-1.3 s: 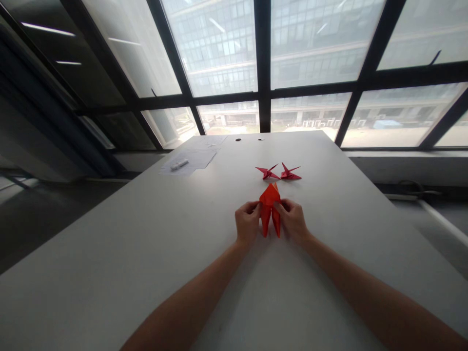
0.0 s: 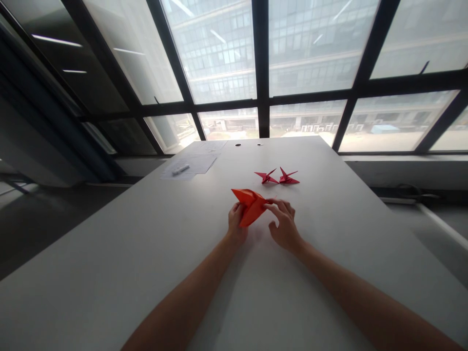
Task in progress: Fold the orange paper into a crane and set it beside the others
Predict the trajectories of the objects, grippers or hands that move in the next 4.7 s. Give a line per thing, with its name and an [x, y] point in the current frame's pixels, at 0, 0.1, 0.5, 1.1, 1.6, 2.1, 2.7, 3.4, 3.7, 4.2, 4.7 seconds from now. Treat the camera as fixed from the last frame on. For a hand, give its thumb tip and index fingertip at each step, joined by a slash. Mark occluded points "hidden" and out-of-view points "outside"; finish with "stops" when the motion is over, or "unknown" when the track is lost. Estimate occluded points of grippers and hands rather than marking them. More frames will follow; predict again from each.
orange origami paper: [251, 206] [255, 208] [266, 199] [269, 203] [260, 199] [268, 195] [267, 203] [265, 205] [267, 205] [264, 201] [267, 190]
left hand: [247, 203]/[247, 203] [249, 204]/[248, 203] [258, 206]/[257, 203] [262, 209]/[258, 200] [250, 203]/[249, 200] [265, 208]/[251, 195] [264, 208]/[260, 203] [257, 207]/[258, 207] [267, 213]/[263, 209] [261, 210]/[259, 208] [251, 207]/[250, 205]
right hand: [273, 218]/[265, 204] [271, 215]/[267, 208] [284, 200]/[282, 202] [281, 202]/[282, 197] [276, 205]/[278, 198] [274, 206]/[274, 205] [273, 211]/[268, 204] [276, 207]/[279, 204] [273, 207]/[274, 210] [272, 210]/[270, 211] [288, 202]/[286, 205]

